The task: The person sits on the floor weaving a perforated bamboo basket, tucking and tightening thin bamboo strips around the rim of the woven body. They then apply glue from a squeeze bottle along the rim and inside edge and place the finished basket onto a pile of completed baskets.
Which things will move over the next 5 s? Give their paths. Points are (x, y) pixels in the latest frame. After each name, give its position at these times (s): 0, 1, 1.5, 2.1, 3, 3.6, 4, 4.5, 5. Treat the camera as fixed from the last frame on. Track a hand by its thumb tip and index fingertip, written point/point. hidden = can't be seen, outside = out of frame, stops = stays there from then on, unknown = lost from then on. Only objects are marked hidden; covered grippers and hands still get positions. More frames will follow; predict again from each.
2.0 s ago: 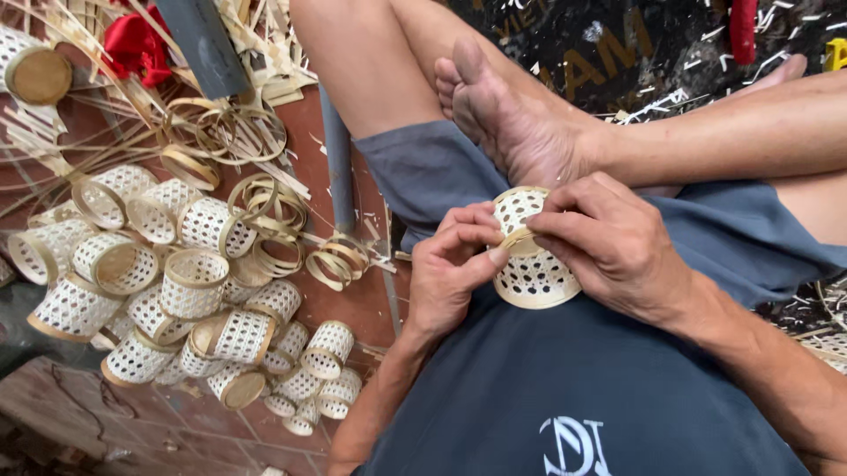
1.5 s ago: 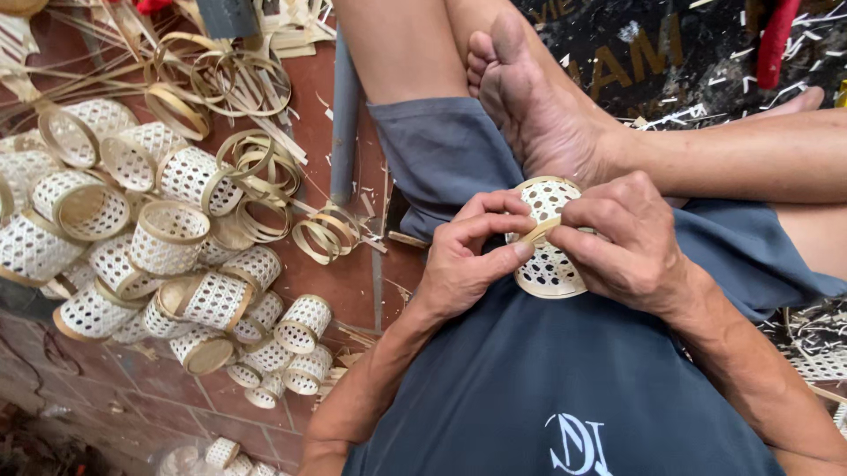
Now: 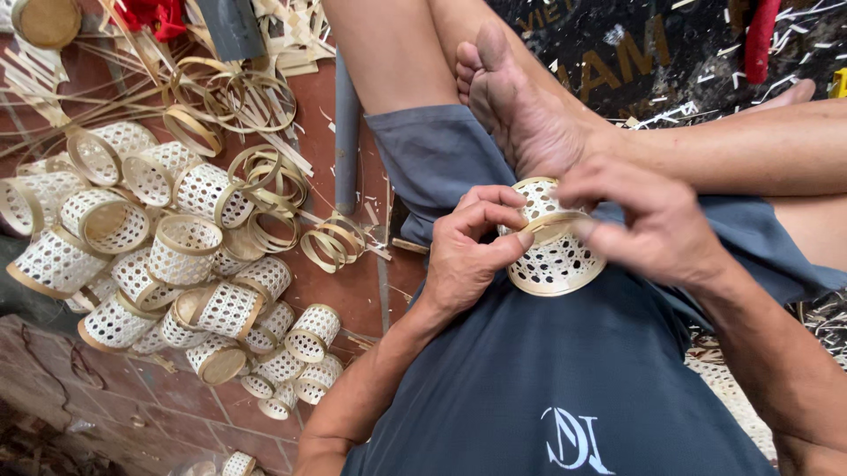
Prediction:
perforated woven bamboo basket: (552, 239) (551, 246) (585, 251) (593, 256) (585, 218) (647, 46) (621, 34) (640, 76) (629, 94)
left hand: (527, 238)/(524, 228) (525, 257)/(527, 241) (567, 294)/(575, 274) (572, 325)/(580, 308) (564, 170)/(570, 153) (596, 57)/(597, 15) (593, 48)/(600, 6) (601, 98)/(601, 83) (597, 121)/(607, 87)
right hand: (563, 231)/(551, 207) (555, 250)/(543, 226) (595, 303)/(601, 280) (591, 316)/(602, 295) (611, 166)/(608, 170) (664, 6)/outside (613, 5)/(609, 11) (622, 61)/(625, 59) (597, 90)/(595, 88)

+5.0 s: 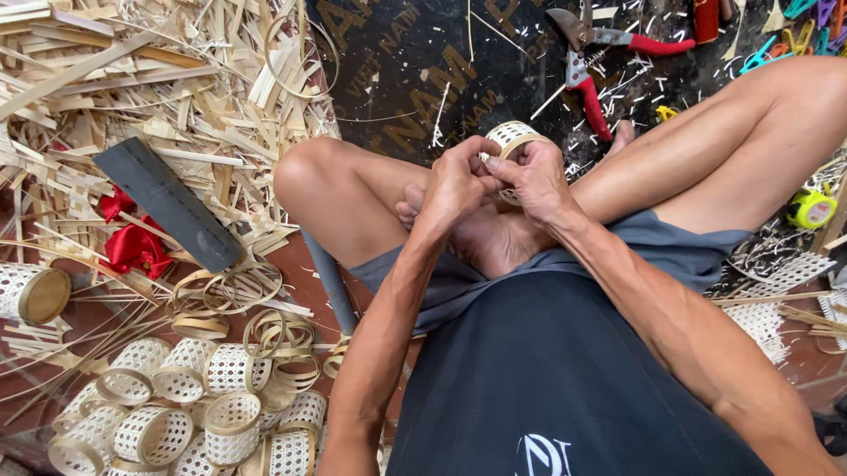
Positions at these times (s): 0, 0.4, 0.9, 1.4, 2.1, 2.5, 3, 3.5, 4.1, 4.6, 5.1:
perforated woven bamboo basket: (513, 153) (510, 151) (503, 147) (502, 139) (505, 145) (504, 139) (518, 140) (502, 167) (503, 176) (508, 163) (511, 163)
left hand: (501, 180)/(496, 153) (492, 170)/(490, 145) (474, 152)/(466, 137) (473, 149)/(462, 110) (481, 140)/(473, 110) (480, 133)/(474, 109) (480, 129)/(481, 114) (480, 150)/(477, 143) (475, 158)/(473, 152) (488, 159)/(490, 153) (490, 164)/(491, 159)
right hand: (490, 159)/(488, 157) (493, 153)/(489, 152) (538, 134)/(535, 121) (546, 122)/(540, 109) (507, 118)/(511, 107) (533, 125)/(532, 113) (554, 97)/(546, 98) (508, 138)/(504, 131) (499, 148)/(504, 137) (491, 151)/(489, 148) (490, 154)/(493, 152)

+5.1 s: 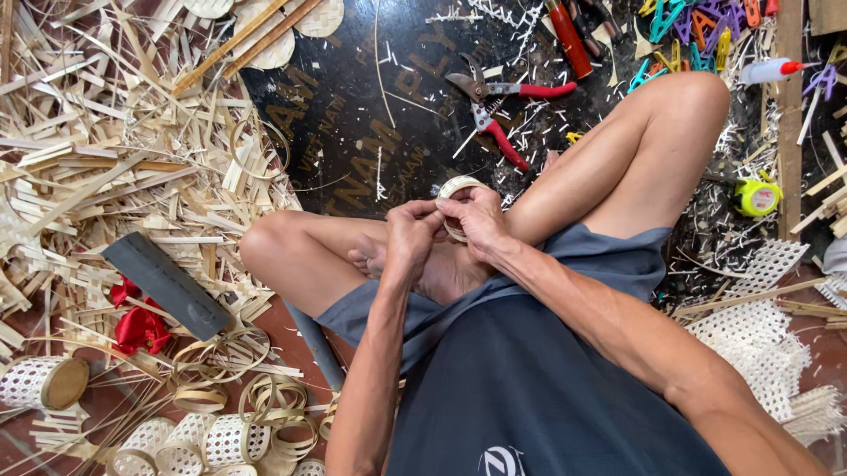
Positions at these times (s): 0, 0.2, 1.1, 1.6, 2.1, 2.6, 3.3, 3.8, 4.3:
perforated woven bamboo basket: (462, 204) (461, 205) (468, 202) (466, 202) (466, 204) (463, 199) (454, 335) (448, 334) (457, 337)
left hand: (443, 208)/(445, 203) (440, 211)/(444, 206) (442, 201)/(438, 193) (439, 207)/(435, 183) (441, 209)/(439, 187) (437, 205)/(432, 181) (435, 329)/(424, 305) (447, 358)/(439, 321) (453, 373)/(445, 343)
right hand: (441, 199)/(445, 197) (436, 201)/(440, 199) (495, 180)/(491, 175) (498, 186)/(492, 182) (495, 191)/(488, 185) (485, 184)/(477, 170) (469, 303)/(451, 284) (470, 322)/(455, 305) (485, 338)/(470, 314)

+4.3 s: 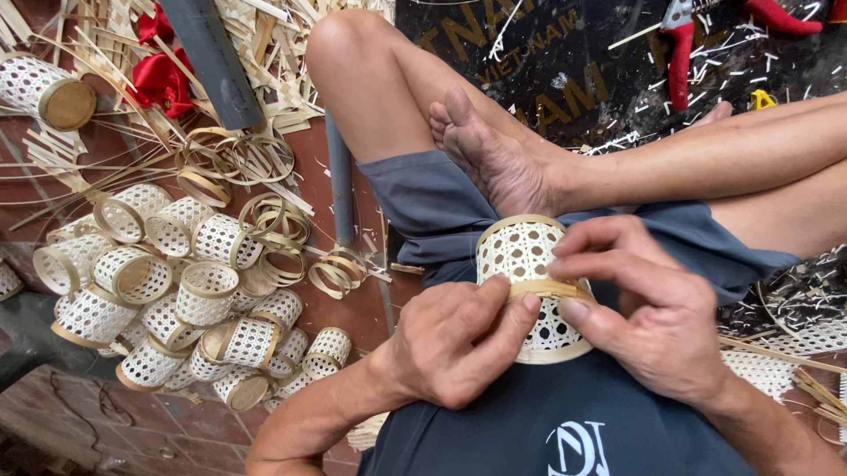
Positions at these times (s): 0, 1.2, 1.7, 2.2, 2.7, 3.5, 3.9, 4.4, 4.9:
perforated woven bamboo basket: (535, 287) (513, 285) (510, 283) (510, 277) (508, 246) (490, 249) (493, 221) (545, 168) (615, 97)
left hand: (511, 322)/(531, 292) (492, 323)/(487, 300) (498, 313)/(488, 286) (491, 289)/(485, 274) (483, 234)/(481, 232) (451, 246)/(454, 241) (438, 239)/(455, 182) (550, 212)/(528, 99) (614, 140)/(586, 13)
right hand: (559, 301)/(557, 268) (524, 312)/(518, 288) (517, 309)/(513, 284) (531, 284)/(510, 255) (510, 218)/(503, 199) (472, 227)/(457, 198) (489, 180)/(481, 144) (797, 31)/(807, 1) outside

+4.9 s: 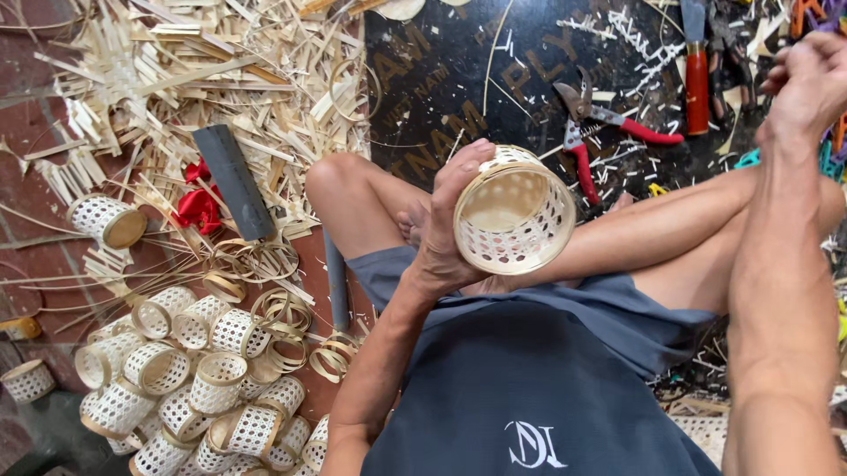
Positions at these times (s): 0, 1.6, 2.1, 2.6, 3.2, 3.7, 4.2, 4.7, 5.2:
perforated woven bamboo basket: (512, 212) (614, 268) (604, 313) (592, 333) (593, 341) (590, 328) (589, 330) (576, 335) (567, 336)
glue squeeze bottle with red cap: hidden hidden (778, 364) (717, 336) (718, 349) (695, 349) (689, 350) (741, 342) (709, 341)
left hand: (526, 238)/(473, 167) (608, 287)/(597, 227) (594, 327)/(580, 263) (584, 368)/(574, 273) (582, 377)/(576, 279) (582, 350)/(568, 275) (579, 351)/(568, 282) (568, 353)/(555, 285) (559, 355)/(546, 291)
right hand: (789, 31)/(801, 5) outside (733, 370)/(804, 324) (680, 359)/(713, 296) (686, 373)/(710, 312) (667, 381)/(687, 314) (660, 386)/(671, 321) (701, 360)/(719, 304) (674, 368)/(686, 306)

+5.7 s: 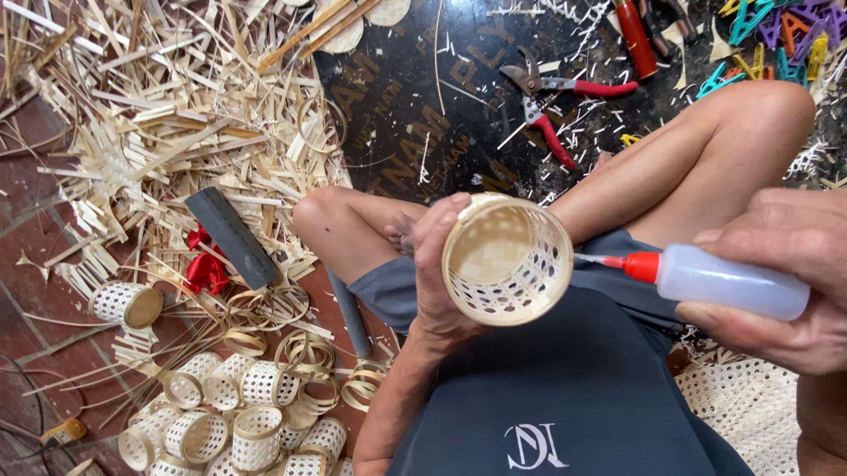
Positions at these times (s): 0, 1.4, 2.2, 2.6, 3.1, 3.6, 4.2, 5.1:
perforated woven bamboo basket: (506, 259) (509, 259) (500, 257) (505, 257) (514, 261) (550, 267) (559, 273) (562, 276)
glue squeeze bottle with red cap: (720, 280) (708, 306) (739, 341) (696, 341) (701, 345) (672, 336) (649, 330) (662, 333)
left hand: (539, 286)/(448, 221) (542, 282)/(447, 226) (530, 271)/(433, 222) (533, 270)/(440, 224) (538, 271)/(454, 231) (575, 315)/(497, 216) (583, 323)/(508, 218) (583, 324)/(507, 219)
right hand: (688, 301)/(700, 247) (673, 333)/(689, 264) (689, 362)/(700, 290) (664, 369)/(664, 298) (668, 369)/(661, 303) (650, 367)/(649, 293) (632, 362)/(625, 285) (650, 365)/(633, 296)

